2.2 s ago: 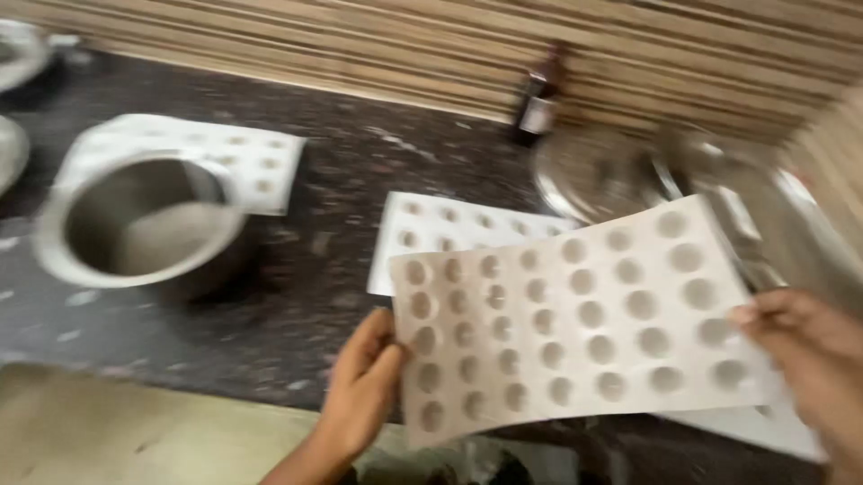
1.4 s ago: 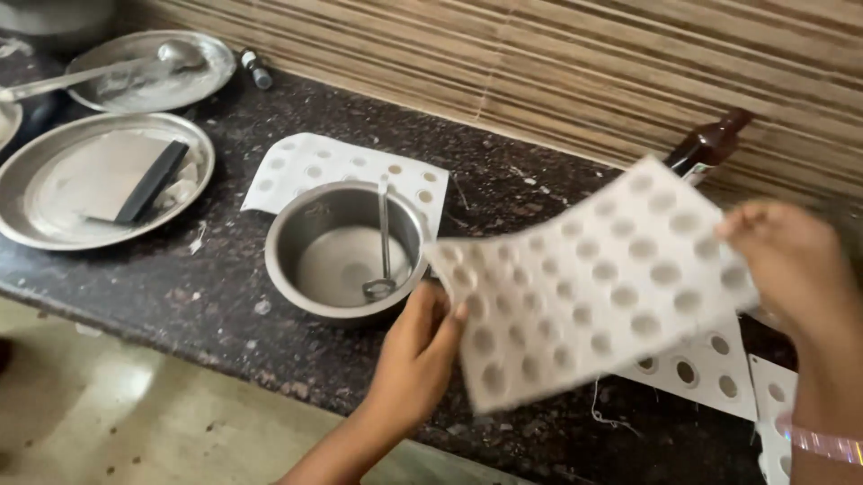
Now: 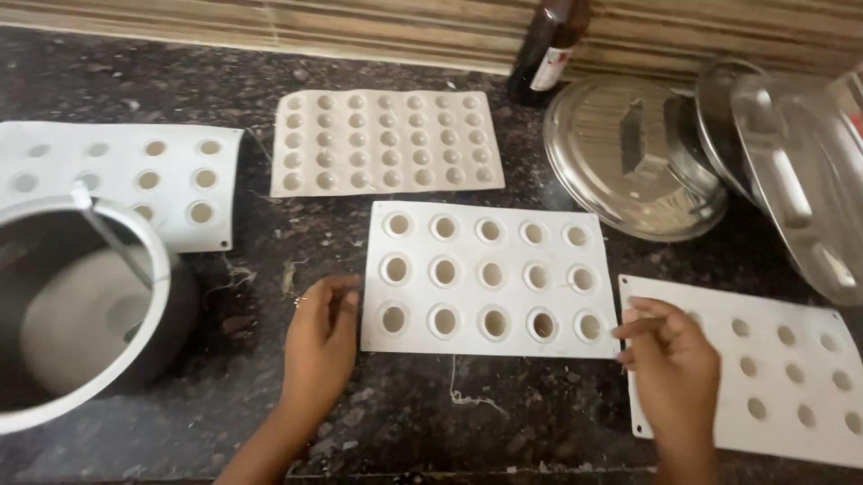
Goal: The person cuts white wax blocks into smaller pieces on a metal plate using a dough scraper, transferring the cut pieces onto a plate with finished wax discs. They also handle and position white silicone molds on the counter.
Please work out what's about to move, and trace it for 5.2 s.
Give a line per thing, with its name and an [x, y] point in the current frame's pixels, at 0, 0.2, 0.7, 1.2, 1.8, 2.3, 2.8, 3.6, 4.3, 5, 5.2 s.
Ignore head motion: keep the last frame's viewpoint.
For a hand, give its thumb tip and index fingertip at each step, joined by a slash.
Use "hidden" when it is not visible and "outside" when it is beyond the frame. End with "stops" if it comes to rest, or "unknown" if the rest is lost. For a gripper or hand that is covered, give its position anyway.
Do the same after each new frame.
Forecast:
white silicone mold with fifteen cavities: [488, 279] [485, 277] [442, 279] [442, 279] [442, 279] [442, 279] hidden hidden hidden hidden hidden
steel pot with a small ladle: [74, 313] [74, 313] [74, 313] [74, 313] [36, 295] hidden hidden [177, 294] stops
left hand: [352, 296]/[352, 288] [356, 321]/[351, 316] [73, 457]/[86, 457] outside outside outside outside outside outside outside outside
right hand: [630, 319]/[628, 305] [537, 298]/[536, 281] [217, 408]/[223, 386] [247, 465]/[263, 441] [184, 320]/[187, 318] unknown

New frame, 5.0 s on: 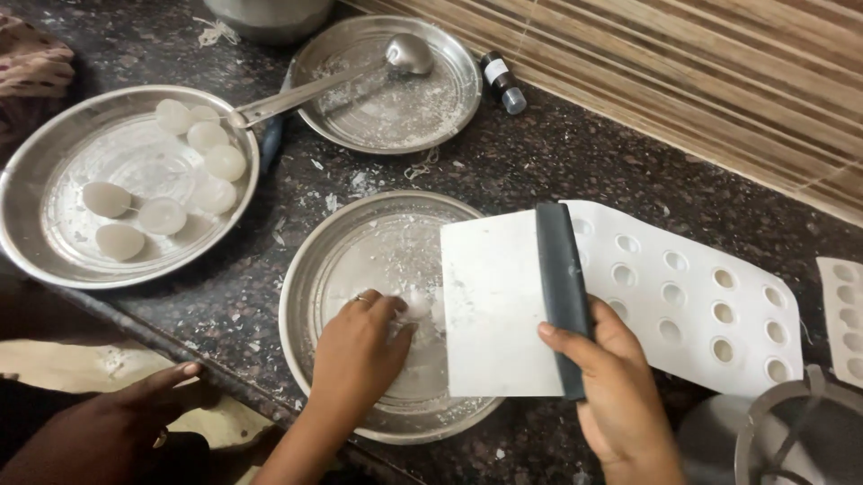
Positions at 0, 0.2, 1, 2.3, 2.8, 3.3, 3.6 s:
steel dough scraper with black handle: [512, 302] [517, 296] [616, 308] [472, 293] [385, 266] [371, 253] [358, 232]
small white wax chunk: [413, 306] [417, 304] [446, 340] [379, 296] [370, 291] hidden hidden
left hand: [410, 328]/[404, 315] [413, 328]/[412, 284] [463, 345]/[449, 323] [377, 308]/[369, 288] [372, 303]/[369, 289] [364, 294]/[370, 294] [350, 294]/[355, 292]
right hand: [552, 325]/[550, 303] [545, 330]/[554, 303] [633, 351]/[660, 306] [498, 330]/[513, 284] [406, 300]/[430, 297] [392, 302]/[409, 311] [385, 287]/[396, 294]

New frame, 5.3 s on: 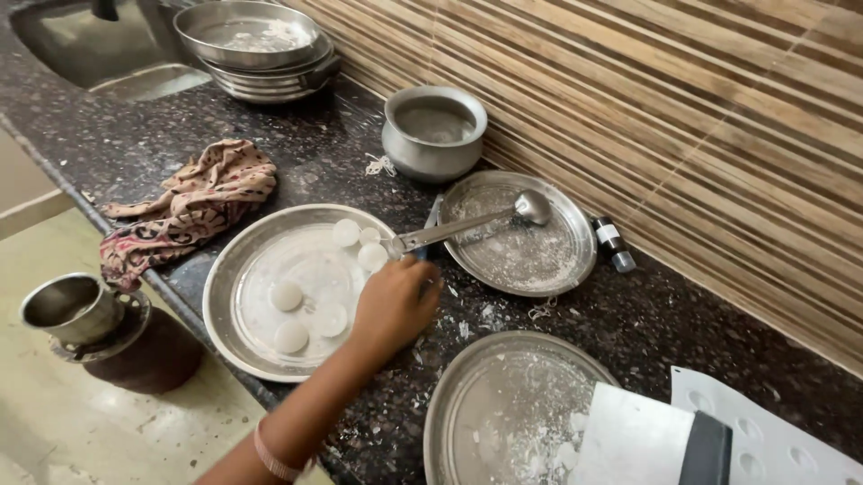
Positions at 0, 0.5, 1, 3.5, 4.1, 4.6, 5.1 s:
steel dough scraper with black handle: [650, 442] [682, 462] outside hidden [563, 431] [559, 434] [541, 391]
round white wax disc: [286, 295] [286, 295] [295, 298] [507, 427] [508, 430] [503, 423] [498, 408]
left hand: [434, 286]/[433, 279] [370, 257]/[371, 238] [308, 308]/[297, 281] [505, 458]/[491, 424] [501, 456]/[498, 421] [491, 443]/[480, 425] [465, 426]/[477, 405]

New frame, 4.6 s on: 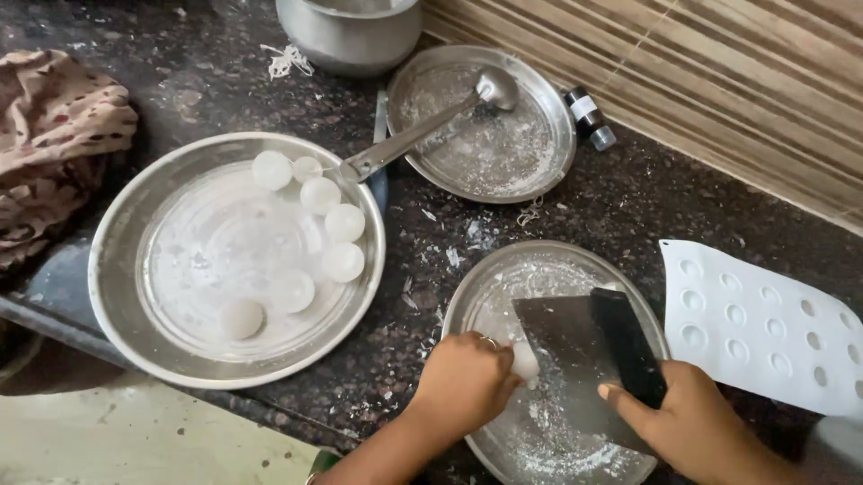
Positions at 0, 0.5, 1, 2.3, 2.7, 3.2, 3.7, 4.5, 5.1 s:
steel dough scraper with black handle: [589, 361] [556, 318] [546, 321] [560, 361] [574, 356] [586, 378] [582, 363] [657, 353] [595, 353]
round white wax disc: [523, 361] [509, 344] hidden [521, 362] [521, 362] [521, 362] [521, 362] [530, 345] [531, 365]
left hand: [519, 388]/[500, 371] [482, 374]/[487, 348] [564, 224]/[551, 226] [622, 308]/[579, 297] [621, 298]/[570, 295] [631, 312]/[581, 315] [628, 304]/[575, 306] [535, 384]/[522, 344] [540, 393]/[513, 365]
right hand: [600, 390]/[625, 395] [582, 353]/[613, 362] [573, 353]/[592, 342] [562, 360]/[587, 363] [567, 359]/[592, 366] [584, 379]/[596, 381] [580, 375]/[597, 370] [663, 373]/[679, 392] [593, 376]/[615, 396]

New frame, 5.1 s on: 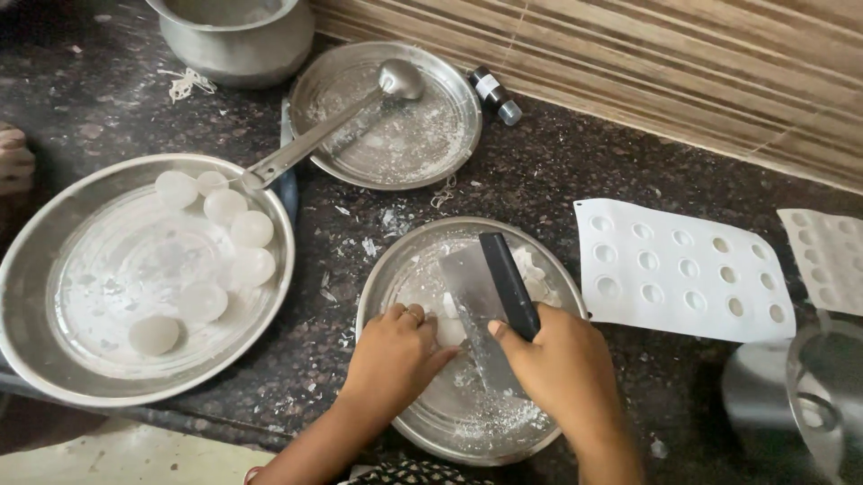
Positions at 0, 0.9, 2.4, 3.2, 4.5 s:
steel dough scraper with black handle: [491, 307] [483, 310] [560, 300] [477, 310] [465, 278]
round white wax disc: [449, 331] [443, 330] [426, 335] [434, 327] [432, 319]
left hand: [454, 356]/[429, 334] [535, 229]/[512, 223] [413, 345]/[418, 317] [440, 335]/[426, 325] [420, 333]/[415, 331]
right hand: [489, 328]/[516, 345] [484, 329]/[507, 330] [558, 316]/[585, 342] [490, 340]/[508, 353] [468, 290]/[491, 300]

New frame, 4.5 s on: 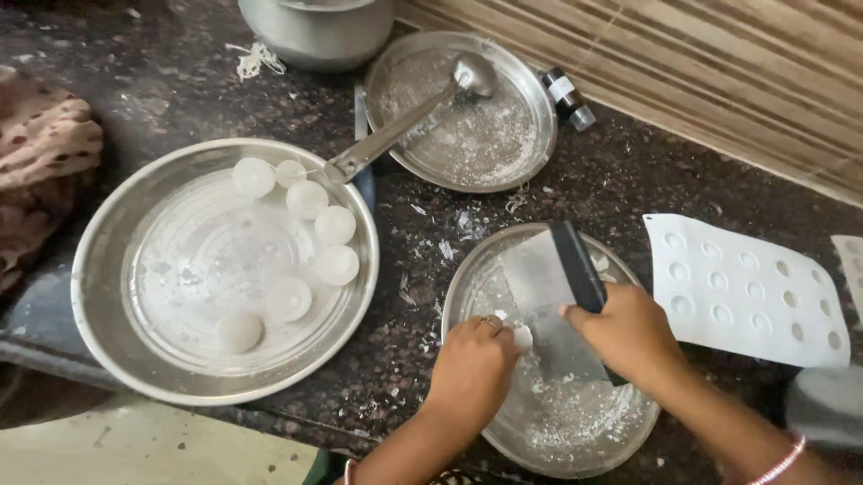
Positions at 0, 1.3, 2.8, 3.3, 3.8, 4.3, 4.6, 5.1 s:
steel dough scraper with black handle: [560, 299] [551, 298] [540, 298] [554, 301] [568, 303] [619, 336] [618, 343] [627, 350]
round white wax disc: [520, 337] [525, 334] [519, 329] [519, 326] [535, 336] [563, 345] stops
left hand: [512, 351]/[506, 349] [517, 351]/[509, 350] [516, 367]/[513, 353] [520, 369]/[515, 352] [537, 359]/[529, 358] [559, 370]/[552, 361] [560, 363]/[552, 355] [553, 371]/[558, 352]
right hand: [565, 312]/[587, 323] [565, 320]/[597, 336] [557, 322]/[588, 328] [571, 327]/[603, 341] [583, 330]/[618, 347] [626, 361]/[661, 380] [634, 371]/[665, 382] [641, 379]/[669, 386]

